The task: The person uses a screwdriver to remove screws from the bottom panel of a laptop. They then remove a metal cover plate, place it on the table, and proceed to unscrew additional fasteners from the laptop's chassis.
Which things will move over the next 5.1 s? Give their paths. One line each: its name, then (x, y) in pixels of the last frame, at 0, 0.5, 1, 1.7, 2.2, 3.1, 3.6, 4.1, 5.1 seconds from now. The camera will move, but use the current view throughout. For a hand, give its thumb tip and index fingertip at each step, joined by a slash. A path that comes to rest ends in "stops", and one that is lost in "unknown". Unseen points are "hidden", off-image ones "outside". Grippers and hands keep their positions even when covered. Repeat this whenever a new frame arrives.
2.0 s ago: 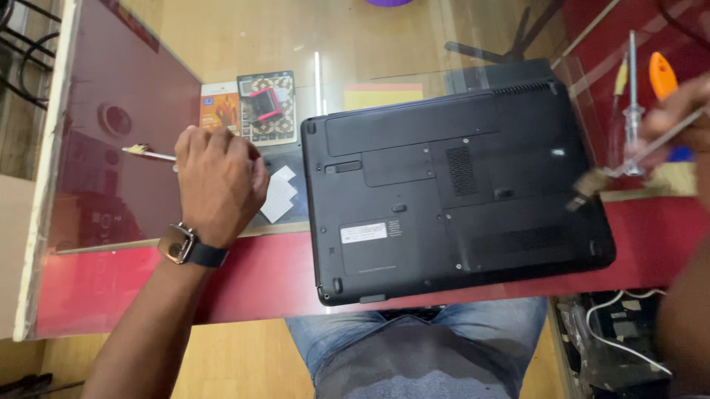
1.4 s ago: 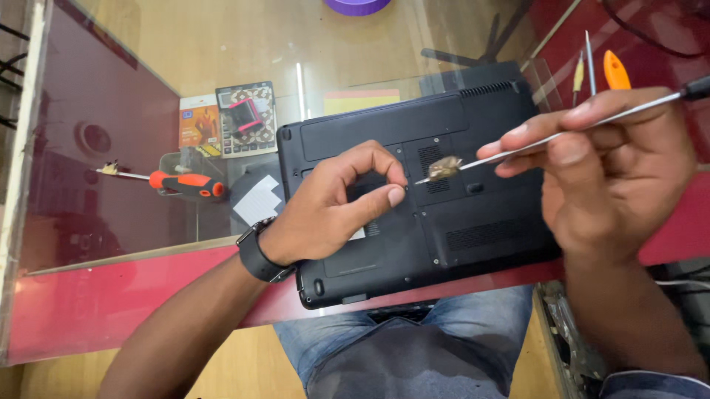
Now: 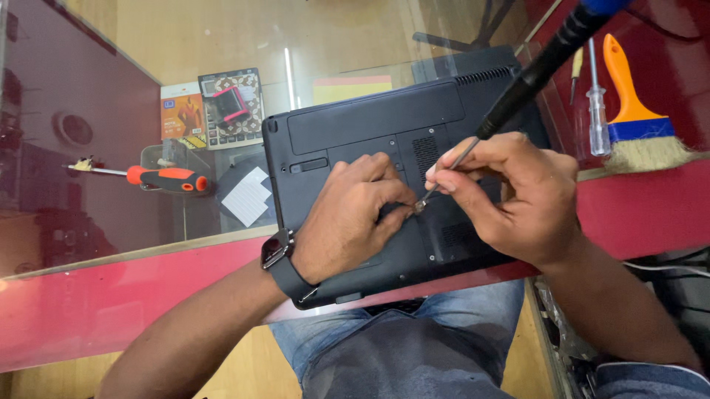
long screwdriver with black handle and blue cap: (488, 129) (485, 122) (493, 98) (563, 93) (582, 92) (585, 101) (549, 118) (517, 112) (490, 127)
tiny screw: (414, 212) (409, 213) (407, 206) (405, 195) (403, 192) (405, 189) (409, 201) (410, 207) hidden
left hand: (410, 208)/(414, 208) (405, 209)/(407, 209) (406, 211)/(412, 203) (403, 202)/(404, 194) (395, 199)/(394, 191) (399, 190)/(383, 177) (403, 203)/(397, 190) (394, 210)/(403, 181) (389, 213)/(408, 184)
right hand: (436, 171)/(458, 164) (439, 164)/(452, 153) (443, 149)/(458, 138) (479, 136)/(496, 126) (495, 128)/(511, 122) (503, 132)/(513, 124) (470, 155)/(490, 142) (454, 154)/(476, 142) (438, 168)/(455, 158)

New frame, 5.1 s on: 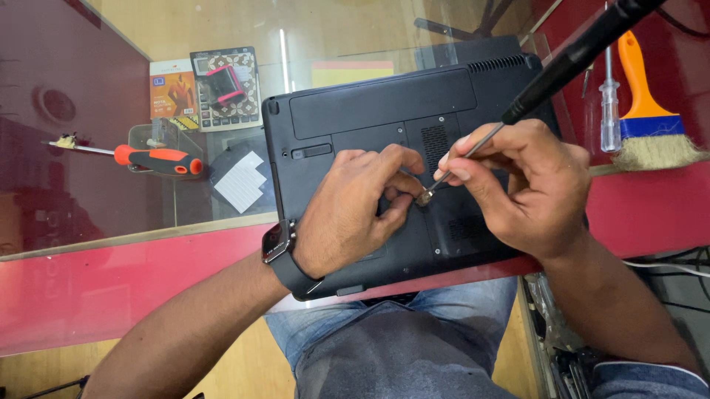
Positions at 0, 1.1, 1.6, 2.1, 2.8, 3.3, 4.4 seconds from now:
long screwdriver with black handle and blue cap: (510, 117) (533, 64) (497, 116) (568, 14) (525, 117) (508, 120) (638, 0)
left hand: (396, 204)/(418, 175) (634, 50)/outside (596, 55)/outside (592, 14)/(637, 36) (592, 24)/(666, 69) (588, 57)/(640, 27) (598, 49)/outside
right hand: (452, 159)/(470, 149) (436, 169)/(466, 169) (448, 178)/(453, 174) (447, 175)/(495, 187) (455, 168)/(482, 183) (451, 177)/(485, 189) (455, 163)/(477, 178)

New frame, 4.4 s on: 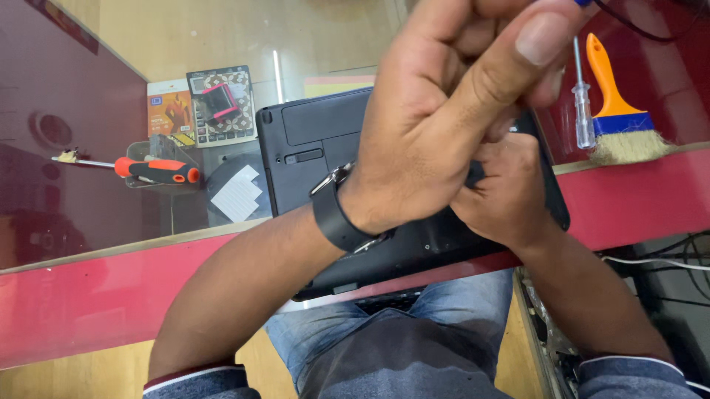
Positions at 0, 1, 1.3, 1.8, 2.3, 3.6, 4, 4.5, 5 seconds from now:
long screwdriver with black handle and blue cap: (579, 3) (506, 100) (499, 99) (494, 100) (482, 103) (472, 120) (485, 134) (485, 118) (530, 151)
left hand: (536, 40)/outside (496, 131)/(531, 14) (482, 116)/(470, 105) (523, 116)/(490, 97) (506, 131)/(462, 109) (225, 162)/(225, 138) (217, 151)/(233, 152) (220, 146)/(218, 153) (264, 138)/(269, 139)
right hand: (438, 161)/(460, 174) (575, 70)/outside (495, 46)/(554, 11) (510, 27)/(600, 0) (540, 52)/(579, 4) (475, 106)/(463, 97) (500, 108)/(479, 112) (464, 125)/(479, 71) (500, 156)/(509, 141)

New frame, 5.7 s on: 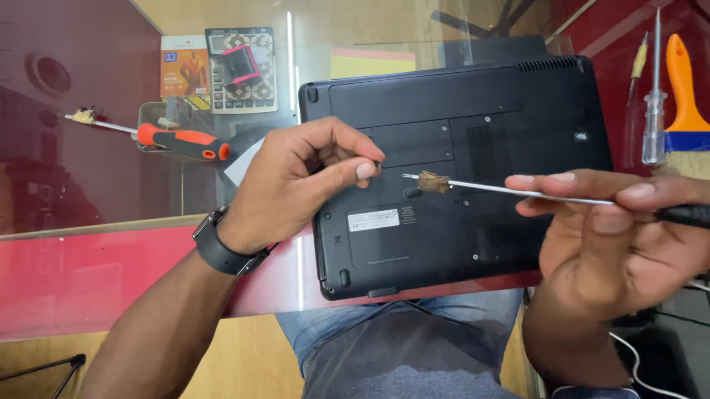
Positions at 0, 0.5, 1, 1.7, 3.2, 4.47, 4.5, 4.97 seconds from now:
long screwdriver with black handle and blue cap: (621, 205) (623, 208) (612, 207) (610, 207) (607, 219) (620, 137) (617, 136) (594, 139)
left hand: (370, 165)/(377, 158) (375, 170)/(384, 167) (378, 171)/(382, 166) (375, 171)/(380, 165) (374, 171)/(381, 166) (265, 115)/(268, 115) (266, 116)/(270, 111) (270, 77)/(281, 38)
right hand: (612, 198)/(618, 185) (594, 201)/(617, 192) (583, 200)/(609, 193) (577, 200)/(604, 195) (567, 208)/(601, 204) (574, 134)/(598, 141) (571, 132)/(595, 139) (543, 138)/(581, 140)

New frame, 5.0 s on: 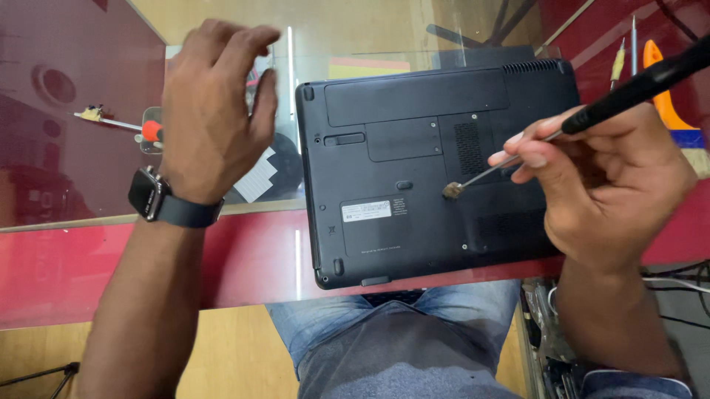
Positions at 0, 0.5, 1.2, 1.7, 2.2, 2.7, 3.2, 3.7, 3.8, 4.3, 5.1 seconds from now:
long screwdriver with black handle and blue cap: (568, 127) (569, 115) (576, 112) (569, 79) (559, 104) (557, 94) (560, 112) (603, 83) (615, 80) (591, 123) (544, 118)
left hand: (267, 74)/(277, 37) (661, 61)/(687, 22) (658, 81)/(626, 43) (686, 103)/(560, 77) (685, 125)/(661, 40) (694, 121)/(593, 86) (659, 166)/(521, 106) (558, 139)/(626, 133) (574, 146)/(634, 136) (585, 136)/(640, 130) (530, 159)/(568, 138)
right hand: (522, 129)/(556, 129) (505, 143)/(535, 145) (505, 149)/(491, 157) (486, 155)/(488, 148) (481, 157)/(553, 195) (476, 160)/(507, 170) (465, 172)/(479, 156) (495, 162)/(506, 182) (498, 166)/(537, 192) (475, 143)/(519, 179) (485, 166)/(531, 192)

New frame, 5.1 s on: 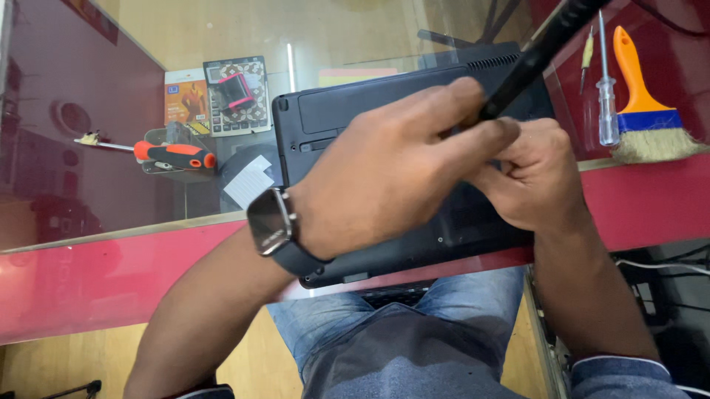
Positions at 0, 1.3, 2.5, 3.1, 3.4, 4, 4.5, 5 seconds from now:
long screwdriver with black handle and blue cap: (494, 109) (653, 62) (539, 119) (539, 124) (539, 123) (529, 120) (532, 117) (537, 115)
silver optical drive with black bezel: hidden hidden hidden (284, 203) (283, 202) (276, 216) (236, 225) (189, 240)
left hand: (476, 147)/(505, 125) (400, 121)/(425, 101) (290, 218)/(287, 170) (286, 213)/(291, 184) (282, 216)/(278, 164) (264, 208)/(255, 153) (181, 219)/(173, 165) (127, 245)/(102, 192)
right hand: (451, 159)/(498, 181) (523, 93)/(522, 88) (518, 188)/(501, 173) (524, 189)/(506, 176) (525, 186)/(508, 173) (515, 183)/(501, 171) (513, 180)/(503, 167) (520, 179)/(514, 164)

